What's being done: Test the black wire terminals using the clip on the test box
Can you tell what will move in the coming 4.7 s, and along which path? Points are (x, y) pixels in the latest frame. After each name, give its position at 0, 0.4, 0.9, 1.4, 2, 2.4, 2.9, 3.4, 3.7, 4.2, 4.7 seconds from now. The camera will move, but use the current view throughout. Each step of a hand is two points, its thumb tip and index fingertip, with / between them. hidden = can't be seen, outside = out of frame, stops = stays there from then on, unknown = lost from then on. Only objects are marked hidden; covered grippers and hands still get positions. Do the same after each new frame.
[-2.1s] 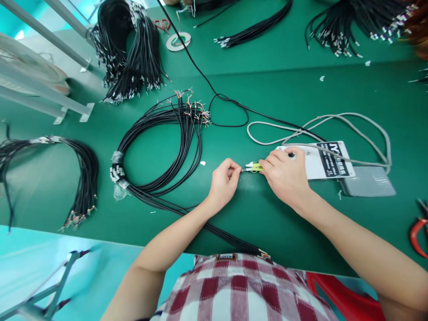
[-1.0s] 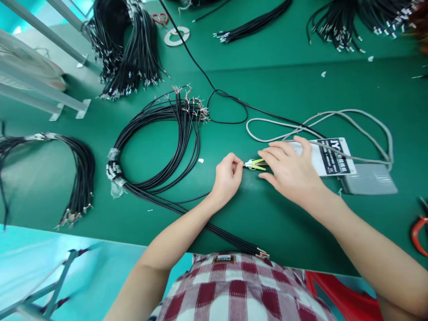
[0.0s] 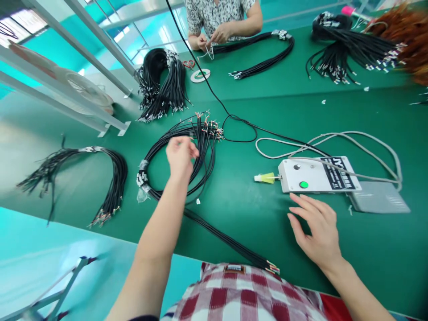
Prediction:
black wire: hidden (198, 219) (197, 210) (204, 208) (207, 209) (208, 209) (206, 210) (206, 212) stops
left hand: (189, 137)/(190, 139) (256, 264)/(255, 259) (261, 216)/(256, 214) (265, 208)/(262, 209) (267, 205)/(257, 206) (269, 208)/(258, 208) (266, 214)/(262, 216) (264, 209)/(264, 206) (269, 206)/(266, 207) (265, 204)/(262, 208) (269, 206)/(264, 205)
right hand: (291, 214)/(290, 210) (284, 216)/(280, 210) (277, 218)/(271, 213) (274, 206)/(269, 208) (267, 207)/(265, 212) (273, 202)/(269, 205) (270, 213)/(270, 219) (264, 208)/(265, 216) (266, 208)/(268, 216) (263, 213)/(263, 221) (265, 207)/(266, 216)

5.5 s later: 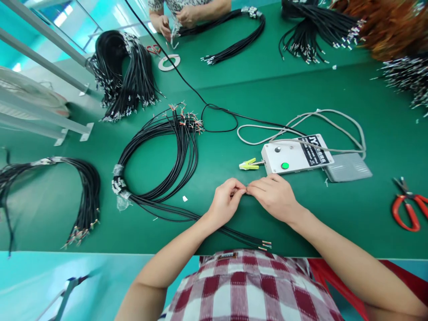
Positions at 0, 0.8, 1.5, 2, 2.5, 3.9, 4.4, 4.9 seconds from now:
left hand: (247, 189)/(245, 192) (238, 165)/(235, 168) (238, 166)/(236, 168) (233, 167)/(232, 169) unknown
right hand: (250, 190)/(248, 193) (255, 160)/(253, 165) (284, 168)/(283, 164) (292, 176)/(288, 177) (273, 197)/(267, 194) (268, 195)/(266, 201) (270, 193)/(267, 199) (264, 193)/(262, 196)

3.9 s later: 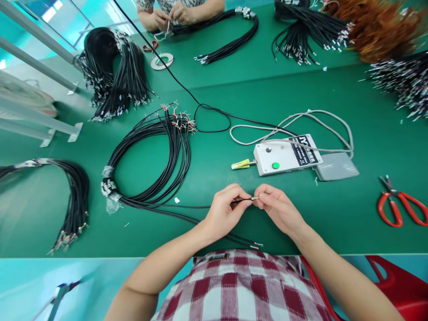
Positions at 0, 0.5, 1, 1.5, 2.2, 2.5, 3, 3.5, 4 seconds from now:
black wire: (186, 206) (186, 207) (185, 207) (186, 207) (185, 209) (185, 215) (177, 217) (172, 212) (173, 210)
left hand: (251, 200)/(249, 204) (252, 199)/(248, 202) (250, 197)/(248, 201) (248, 196)/(247, 201) (249, 191)/(247, 193) (243, 193)/(245, 197) (235, 184)/(236, 189) (227, 166)/(225, 171) (228, 165)/(228, 170)
right hand: (258, 195)/(256, 201) (259, 193)/(257, 199) (254, 192)/(252, 195) (249, 192)/(249, 195) (246, 194)/(249, 199) (249, 193)/(249, 198) (244, 183)/(244, 183) (248, 161)/(246, 164) (247, 162)/(245, 164)

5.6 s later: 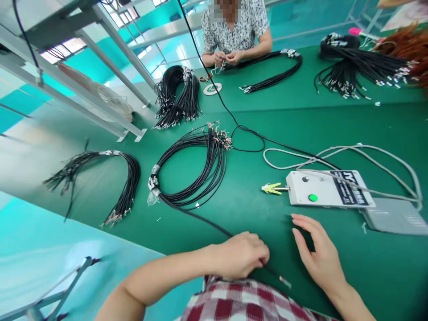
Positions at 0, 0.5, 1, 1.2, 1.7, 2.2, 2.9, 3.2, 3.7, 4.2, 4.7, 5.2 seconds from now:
black wire: (204, 220) (212, 221) (216, 217) (217, 220) (216, 220) (215, 221) (213, 220) (213, 220) (211, 222) (203, 221) (202, 218) (201, 218)
left hand: (264, 266)/(265, 266) (270, 235)/(267, 236) (280, 234)/(283, 239) (277, 232)/(273, 234) (281, 232)/(272, 232) (282, 229)/(270, 228) (281, 229)/(275, 223) (281, 219)/(276, 220) (274, 216)/(270, 217) (260, 191)/(256, 193) (260, 186)/(257, 188) (260, 186)/(257, 188)
right hand: (294, 230)/(291, 221) (301, 228)/(287, 224) (297, 225)/(287, 225) (297, 224)/(287, 225) (289, 225)/(283, 226) (290, 224)/(284, 228) (276, 224)/(276, 227) (281, 224)/(280, 231) (277, 223)/(280, 215) (279, 188)/(275, 187) (277, 185)/(276, 192) (296, 197)/(293, 187)

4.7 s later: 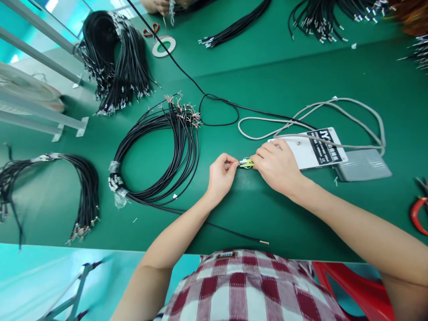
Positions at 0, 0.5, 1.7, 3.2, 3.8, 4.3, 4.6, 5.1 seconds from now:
black wire: (210, 224) (210, 224) (178, 216) (186, 209) (186, 210) (185, 212) (186, 212) (172, 216)
left hand: (239, 163)/(236, 165) (239, 163)/(236, 165) (250, 221)/(254, 210) (254, 199)/(256, 206) (257, 204)/(259, 194) (251, 196)/(251, 200) (250, 192)/(250, 198) (235, 164)/(230, 169)
right hand: (256, 158)/(257, 165) (276, 168)/(272, 158) (260, 232)/(257, 235) (261, 198)/(260, 201) (257, 200)/(258, 204) (260, 199)/(260, 204) (256, 197)/(256, 193) (259, 159)/(256, 161)

